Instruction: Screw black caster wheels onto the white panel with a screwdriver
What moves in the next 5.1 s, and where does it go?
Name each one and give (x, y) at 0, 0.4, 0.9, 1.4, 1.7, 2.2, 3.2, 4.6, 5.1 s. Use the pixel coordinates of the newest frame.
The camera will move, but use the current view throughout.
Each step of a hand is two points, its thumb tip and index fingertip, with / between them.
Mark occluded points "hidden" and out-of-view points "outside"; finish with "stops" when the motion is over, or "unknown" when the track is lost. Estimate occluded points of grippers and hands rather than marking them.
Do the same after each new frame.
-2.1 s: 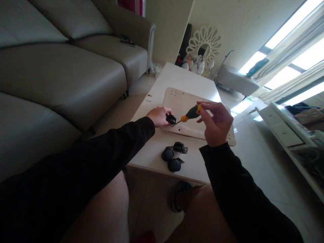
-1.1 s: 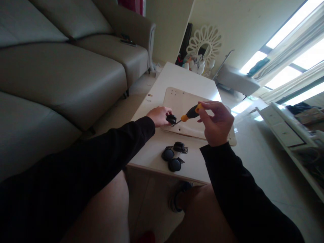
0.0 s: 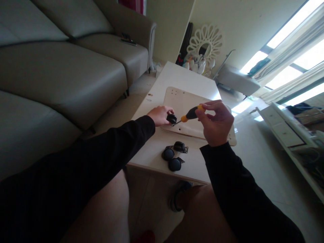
yellow and black screwdriver: (191, 114) (189, 114) (188, 115) (190, 115) (191, 116) (192, 115) (203, 113) (194, 118) (194, 118)
left hand: (171, 124)/(173, 116) (170, 121)/(174, 115) (170, 122)/(174, 115) (170, 122)/(173, 116) (170, 122)/(173, 115) (169, 122)/(173, 116) (166, 122)/(170, 110) (148, 128)/(148, 126) (146, 127)/(147, 126)
right hand: (196, 110)/(202, 110) (192, 112)/(199, 112) (191, 114)/(199, 113) (196, 112)/(202, 113) (195, 113)/(203, 116) (194, 116)/(203, 112) (201, 110)/(214, 103) (193, 117)/(198, 107) (192, 117)/(197, 108)

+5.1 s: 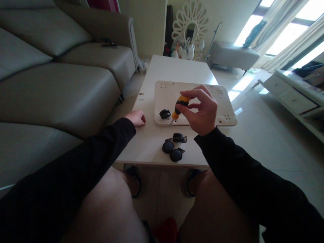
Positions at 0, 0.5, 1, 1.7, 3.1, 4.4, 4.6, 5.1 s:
yellow and black screwdriver: (180, 107) (178, 109) (176, 109) (169, 112) (168, 112) (165, 115) stops
left hand: (143, 126)/(144, 124) (153, 128)/(152, 128) (155, 131)/(154, 131) (156, 136)/(155, 134) (158, 136)/(157, 134) (159, 138)/(160, 135) stops
right hand: (178, 106)/(179, 95) (176, 107)/(177, 96) (174, 108)/(174, 97) (170, 110)/(171, 100) (167, 111)/(168, 101) (164, 116)/(161, 103) (164, 117)/(161, 104) (164, 117)/(160, 105)

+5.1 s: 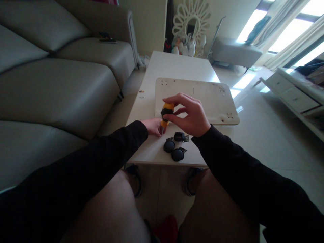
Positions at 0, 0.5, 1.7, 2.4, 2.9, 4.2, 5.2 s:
yellow and black screwdriver: (167, 114) (167, 114) (168, 113) (167, 113) (166, 112) (168, 112) (199, 87)
small metal screw: (162, 135) (161, 135) (162, 135) (162, 135) (162, 135) (162, 135) (175, 113)
right hand: (166, 116)/(162, 103) (165, 116)/(161, 103) (167, 116)/(164, 103) (168, 115)/(163, 99) (169, 116)/(163, 98) (170, 117)/(164, 99) (196, 88)/(215, 62)

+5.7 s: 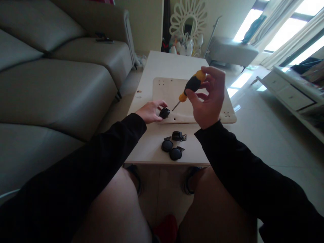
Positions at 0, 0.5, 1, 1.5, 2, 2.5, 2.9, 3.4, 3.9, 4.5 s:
yellow and black screwdriver: (190, 88) (187, 89) (183, 91) (182, 92) (182, 92) (181, 92) (177, 90) (177, 89) (179, 89) (181, 93)
small metal screw: (172, 111) (171, 111) (170, 114) (169, 113) (171, 114) (174, 114) stops
left hand: (162, 120)/(167, 110) (162, 118)/(165, 109) (159, 114)/(164, 107) (159, 115)/(163, 108) (160, 115)/(162, 108) (163, 117)/(163, 109) stops
right hand: (186, 90)/(200, 71) (184, 92)/(194, 73) (181, 93)/(189, 72) (180, 94)/(187, 79) (181, 96)/(185, 78) (184, 99)/(181, 78) (181, 98)/(174, 76) (177, 95)/(174, 72) (178, 92)/(173, 77) (178, 89)/(180, 85)

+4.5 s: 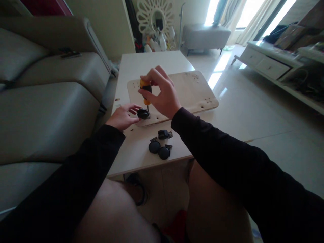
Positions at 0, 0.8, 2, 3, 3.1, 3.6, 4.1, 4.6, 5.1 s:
yellow and black screwdriver: (146, 92) (144, 92) (142, 93) (140, 94) (140, 95) (144, 94) (145, 95) (145, 96) (146, 93)
right hand: (141, 89)/(142, 85) (149, 87)/(143, 79) (147, 93)/(144, 80) (145, 93)/(145, 83) (145, 93)/(145, 83) (147, 96)/(143, 86) (148, 99)/(140, 88) (144, 100)/(140, 90) (146, 93)/(146, 86)

